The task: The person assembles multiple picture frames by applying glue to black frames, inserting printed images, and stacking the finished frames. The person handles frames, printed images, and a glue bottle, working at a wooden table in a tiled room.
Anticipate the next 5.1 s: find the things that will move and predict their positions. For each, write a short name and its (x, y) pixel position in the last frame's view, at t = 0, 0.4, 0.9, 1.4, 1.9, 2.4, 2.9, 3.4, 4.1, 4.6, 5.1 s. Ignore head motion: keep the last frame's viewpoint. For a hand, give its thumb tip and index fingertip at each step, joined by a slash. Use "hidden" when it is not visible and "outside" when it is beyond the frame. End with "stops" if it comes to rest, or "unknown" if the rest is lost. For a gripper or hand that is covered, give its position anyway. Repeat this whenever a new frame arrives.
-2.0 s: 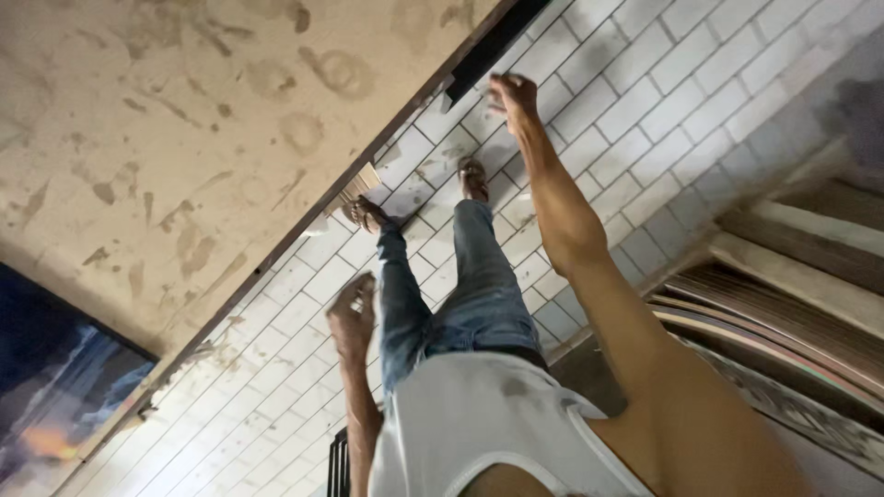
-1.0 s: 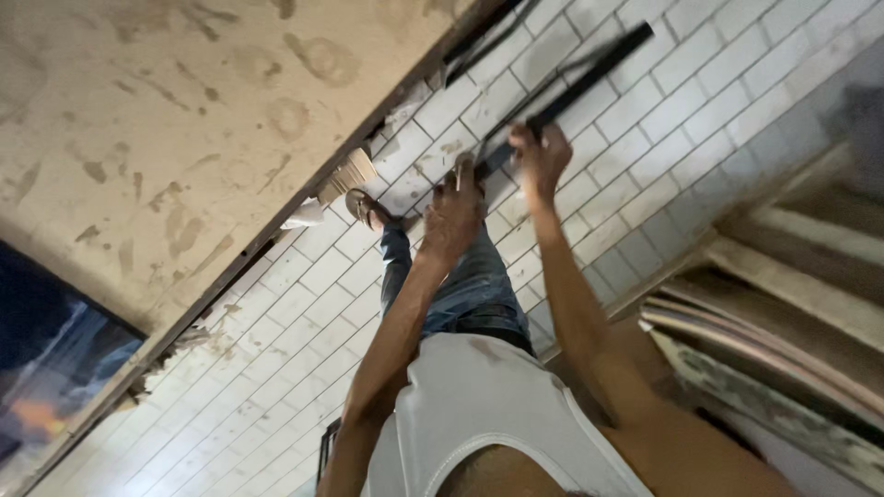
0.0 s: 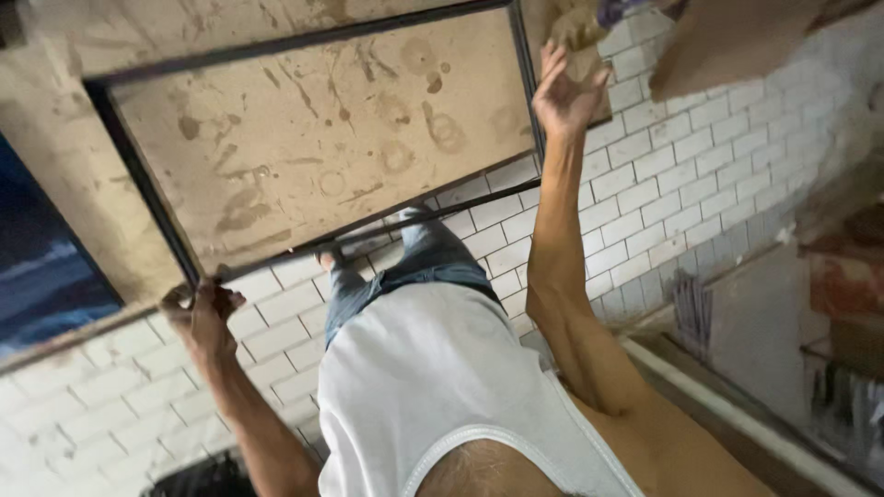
black rectangular frame: (331, 145) (349, 132) (337, 103) (304, 107) (304, 111) (311, 113) (313, 118) (295, 106) (337, 118) (340, 134) (340, 136)
yellow glue bottle with purple nozzle: (583, 30) outside outside (238, 120) (264, 135) (258, 162) (218, 53) outside (396, 9) outside (536, 38)
left hand: (208, 280)/(187, 282) (241, 260)/(198, 275) (254, 222)/(217, 234) (263, 202)/(221, 213) (267, 208)/(231, 217) (273, 213)/(240, 223) (270, 220)/(240, 229) (259, 223)/(232, 232) (248, 253)/(214, 261) (236, 262)/(201, 272) (232, 266)/(197, 283)
right hand: (620, 56)/(548, 29) outside outside (244, 144)/(224, 115) (269, 157)/(257, 133) (263, 186)/(238, 147) (224, 78)/(215, 54) (148, 10)/outside (385, 23)/outside outside (522, 43)/(528, 11)

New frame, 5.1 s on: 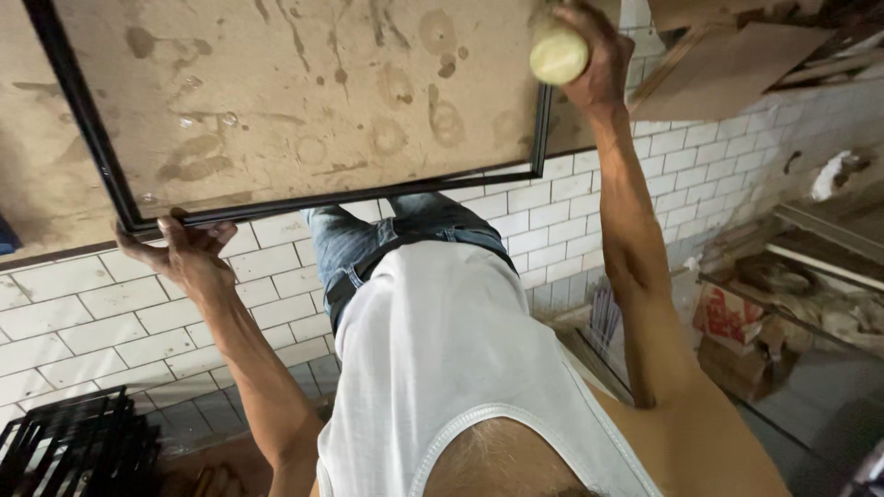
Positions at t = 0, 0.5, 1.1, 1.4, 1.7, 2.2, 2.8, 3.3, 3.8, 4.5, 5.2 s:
black rectangular frame: (318, 90) (336, 100) (321, 92) (326, 112) (330, 132) (388, 97) (369, 82) (342, 97) (358, 83) (322, 62) (322, 62)
yellow glue bottle with purple nozzle: (559, 48) (534, 212) (540, 77) (541, 201) (549, 197) (311, 139) (266, 125) (565, 150) outside outside outside
mountain sunset print: (7, 237) (7, 237) (7, 237) (7, 237) (7, 237) (7, 237) (7, 237) (7, 237) (7, 237) outside outside
left hand: (161, 219)/(110, 228) (160, 232)/(107, 238) (165, 217)/(116, 228) (169, 223)/(116, 240) (168, 226)/(115, 239) (193, 202)/(148, 214) (184, 211)/(177, 191) (182, 213)/(133, 226) (186, 211)/(140, 214) (30, 205)/(24, 184) (51, 203)/(29, 181)
right hand: (544, 49)/(561, 17) (528, 211)/(533, 193) (523, 87)/(539, 53) (539, 194)/(538, 180) (532, 204)/(543, 174) (316, 174)/(300, 132) (274, 152)/(271, 135) (549, 166)/(556, 140) outside outside outside

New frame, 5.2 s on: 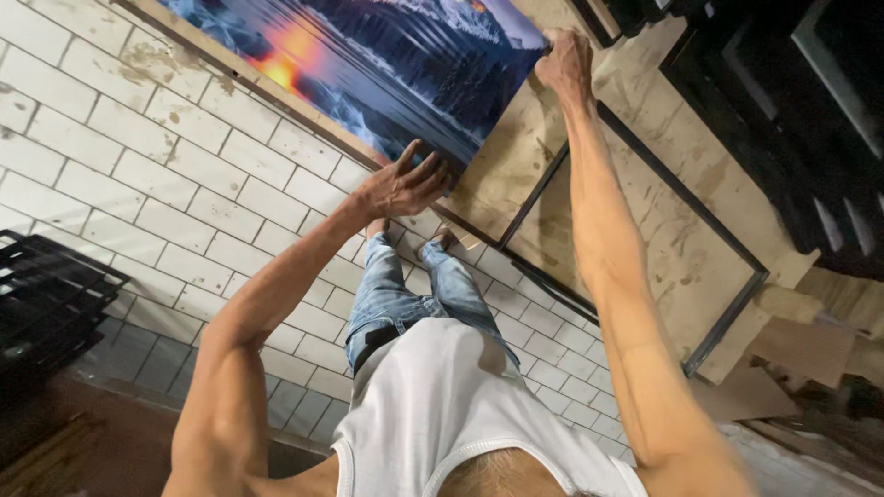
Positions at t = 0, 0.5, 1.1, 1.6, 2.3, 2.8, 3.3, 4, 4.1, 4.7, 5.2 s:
black rectangular frame: (633, 232) (633, 232) (633, 232) (633, 232) (633, 232) (633, 232) (627, 265) (626, 269) (622, 269) (625, 269) (630, 271)
mountain sunset print: (380, 62) (383, 79) (392, 79) (384, 92) (643, 267) (701, 286) (699, 285) (692, 290) (686, 289) (681, 283) (691, 283)
left hand: (432, 190)/(444, 175) (432, 196)/(441, 186) (436, 197)/(449, 187) (433, 204)/(439, 172) (470, 174)/(462, 154) (516, 191)/(505, 167) (515, 190)/(509, 165) (586, 121)/(585, 111) (574, 125)/(570, 120) (598, 141)/(580, 126) (590, 147)/(586, 106)

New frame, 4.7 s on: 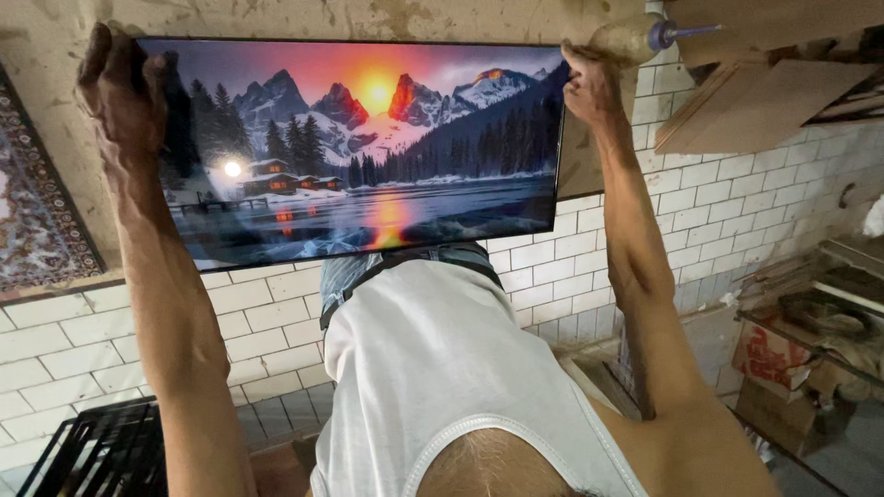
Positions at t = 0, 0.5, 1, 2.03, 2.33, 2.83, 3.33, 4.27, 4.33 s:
black rectangular frame: (366, 152) (365, 153) (367, 149) (362, 141) (367, 152) (368, 158) (393, 225) (403, 133) (402, 121)
mountain sunset print: (366, 149) (365, 151) (368, 146) (361, 135) (367, 146) (364, 151) (385, 217) (397, 125) (397, 115)
left hand: (161, 60)/(139, 56) (170, 70)/(121, 26) (179, 55)/(138, 24) (173, 19)/outside (245, 230)/(216, 242) (301, 215)/(300, 211) (424, 315)/(411, 302) (426, 255)/(411, 240) (361, 214)/(336, 202)
right hand: (572, 75)/(562, 35) (577, 92)/(563, 54) (563, 71)/(562, 35) (561, 99)/(562, 71) (572, 143)/(579, 114) (548, 162)/(547, 148) (522, 214)/(511, 206) (511, 227)/(512, 202) (530, 212)/(539, 188)

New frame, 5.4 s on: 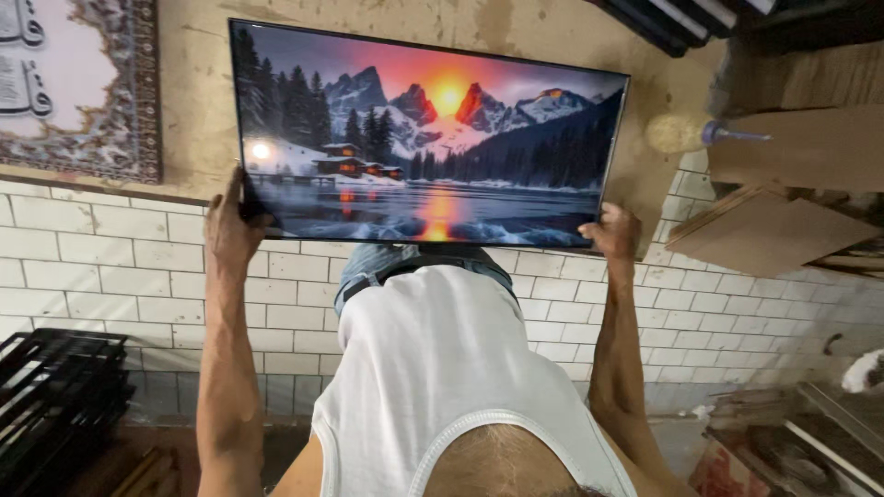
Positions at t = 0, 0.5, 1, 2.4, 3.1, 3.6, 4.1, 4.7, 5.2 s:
black rectangular frame: (428, 145) (427, 152) (424, 147) (424, 132) (598, 17) outside outside outside outside
mountain sunset print: (428, 145) (427, 152) (424, 147) (423, 129) (599, 12) outside outside outside outside
left hand: (269, 222)/(235, 169) (257, 18)/outside (276, 28)/outside (240, 138)/(227, 126) (183, 60)/(172, 20) outside outside outside unknown
right hand: (578, 222)/(587, 211) (602, 93)/(614, 67) (594, 97)/(613, 77) (565, 180)/(584, 179) (860, 145)/(881, 134) outside outside outside unknown

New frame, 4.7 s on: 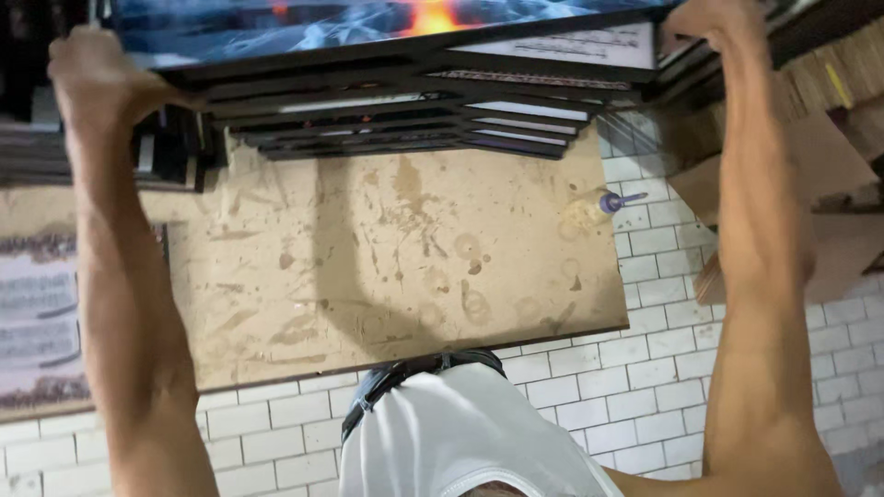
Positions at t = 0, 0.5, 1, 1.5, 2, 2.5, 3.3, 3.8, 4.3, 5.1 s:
black rectangular frame: (387, 25) outside hidden hidden hidden hidden hidden hidden hidden hidden
yellow glue bottle with purple nozzle: (588, 210) (588, 210) (588, 210) (588, 210) (588, 210) (588, 210) (588, 210) (585, 210) (588, 136) (306, 295)
mountain sunset print: (387, 19) outside hidden hidden hidden hidden hidden hidden hidden hidden
black rectangular frame: hidden hidden hidden hidden hidden (519, 366) (371, 313) (368, 279) (392, 278) (343, 292)

